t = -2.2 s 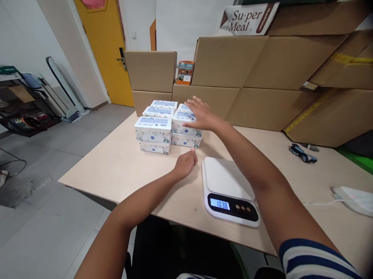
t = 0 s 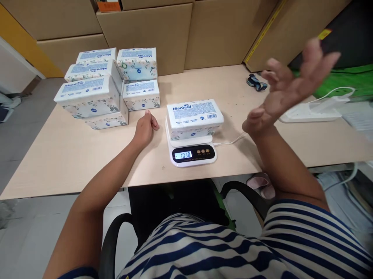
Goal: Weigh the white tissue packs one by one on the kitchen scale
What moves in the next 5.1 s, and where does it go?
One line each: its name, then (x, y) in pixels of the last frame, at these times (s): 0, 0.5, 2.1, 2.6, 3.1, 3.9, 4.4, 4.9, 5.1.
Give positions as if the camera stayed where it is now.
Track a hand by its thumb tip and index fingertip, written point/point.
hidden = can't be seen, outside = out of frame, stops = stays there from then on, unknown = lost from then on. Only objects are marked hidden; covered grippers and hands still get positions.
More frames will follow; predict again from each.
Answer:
white Manhua tissue pack: (194, 120) (194, 120) (191, 115) (203, 75) (203, 69) stops
white Manhua tissue pack: (141, 95) (141, 95) (141, 95) (141, 95) (141, 95) (141, 95) (141, 95) (138, 100) (140, 103)
left hand: (148, 103)/(155, 125) (149, 102)/(157, 123) (163, 118)/(161, 132) (162, 123)/(161, 132) (163, 126)/(157, 137) (163, 128)/(158, 139) (163, 134)/(160, 141) (160, 128)/(159, 136) (164, 133)/(160, 139)
right hand: (251, 116)/(354, 41) (228, 110)/(264, 71) (205, 124)/(208, 96) (205, 77)/(214, 58) (186, 78)/(191, 64) (179, 73)/(188, 71) (179, 67)/(183, 62) (142, 110)/(136, 94) (145, 113)/(139, 99)

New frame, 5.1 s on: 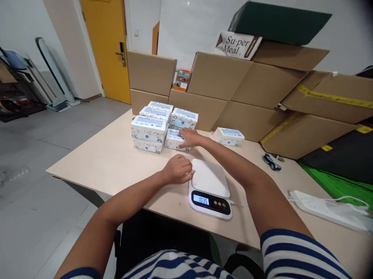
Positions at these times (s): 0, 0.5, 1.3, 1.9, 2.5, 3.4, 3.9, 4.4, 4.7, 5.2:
white Manhua tissue pack: (178, 139) (183, 139) (221, 169) (219, 166) (219, 166) (217, 156) (233, 124) (229, 129) (230, 130) (233, 128)
left hand: (192, 169)/(186, 173) (187, 160)/(183, 165) (196, 162)/(190, 169) (198, 156)/(191, 170) (190, 147)/(185, 164) (184, 147)/(182, 161) (177, 144)/(176, 153) stops
right hand: (177, 147)/(176, 136) (185, 151)/(181, 127) (237, 165)/(230, 134) (235, 168)/(235, 147) (253, 164)/(247, 145) (218, 165)/(209, 138) (230, 133)/(234, 114) (234, 131)/(228, 120) (236, 132)/(230, 121) (231, 133)/(233, 121)

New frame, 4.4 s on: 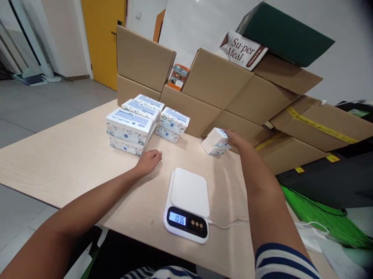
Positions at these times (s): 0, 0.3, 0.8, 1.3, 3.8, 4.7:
white Manhua tissue pack: (218, 139) (218, 141) (222, 139) (218, 136) (223, 134) (223, 134)
left hand: (161, 151)/(160, 161) (162, 152)/(160, 161) (163, 152)/(162, 161) (164, 152)/(161, 161) (212, 152)/(210, 162) (161, 161)/(165, 171)
right hand: (223, 142)/(219, 130) (224, 144)/(220, 131) (219, 144)/(223, 132) (219, 144)/(220, 130) (218, 148)/(216, 144) unknown

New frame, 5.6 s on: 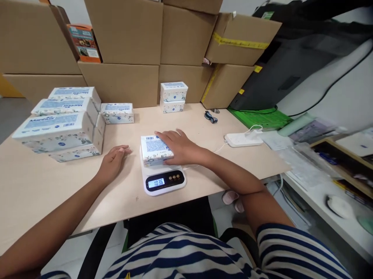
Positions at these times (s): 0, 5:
left hand: (125, 146)/(131, 152) (147, 169)/(139, 143)
right hand: (162, 164)/(152, 131) (162, 167)/(167, 133)

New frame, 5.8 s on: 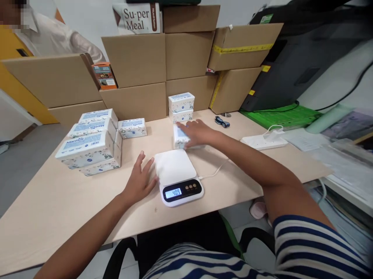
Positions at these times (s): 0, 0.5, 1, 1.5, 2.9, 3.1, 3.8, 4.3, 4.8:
white Manhua tissue pack: (186, 136) (185, 122) (184, 120) (184, 119) (187, 122) stops
white Manhua tissue pack: (86, 150) (86, 150) (86, 150) (86, 150) (88, 154) (120, 145) (178, 157) stops
left hand: (154, 176)/(153, 159) (145, 167)/(142, 154) (145, 167)/(142, 155) (147, 168)/(145, 156) (48, 167)/(73, 145) (94, 175)/(96, 140) (130, 160)/(141, 155) (137, 165)/(143, 154) (138, 166)/(144, 154)
right hand: (181, 153)/(170, 127) (186, 129)/(178, 119) (184, 126)/(178, 118) (183, 126)/(179, 118) (101, 178)/(99, 138) (140, 173)/(133, 131) (208, 142)/(197, 139) (210, 147)/(201, 146) (210, 151)/(199, 149)

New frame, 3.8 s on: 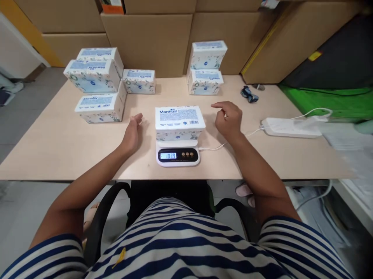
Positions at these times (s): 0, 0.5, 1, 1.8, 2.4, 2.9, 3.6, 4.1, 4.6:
white Manhua tissue pack: (180, 123) (180, 123) (180, 123) (180, 123) (178, 123) (211, 64) stops
left hand: (127, 113)/(142, 112) (133, 120)/(144, 111) (135, 121)/(145, 112) (147, 133)/(155, 116) (157, 151)/(159, 115) (187, 45)/(202, 46) (143, 83)/(156, 79) (131, 105)/(148, 100) (139, 106)/(152, 106)
right hand: (220, 112)/(209, 107) (221, 119)/(210, 116) (218, 123)/(206, 118) (214, 117)/(205, 110) (187, 133)/(193, 104) (221, 67)/(221, 60) (242, 97)/(239, 104) (274, 112)/(264, 113) (198, 90)/(200, 80)

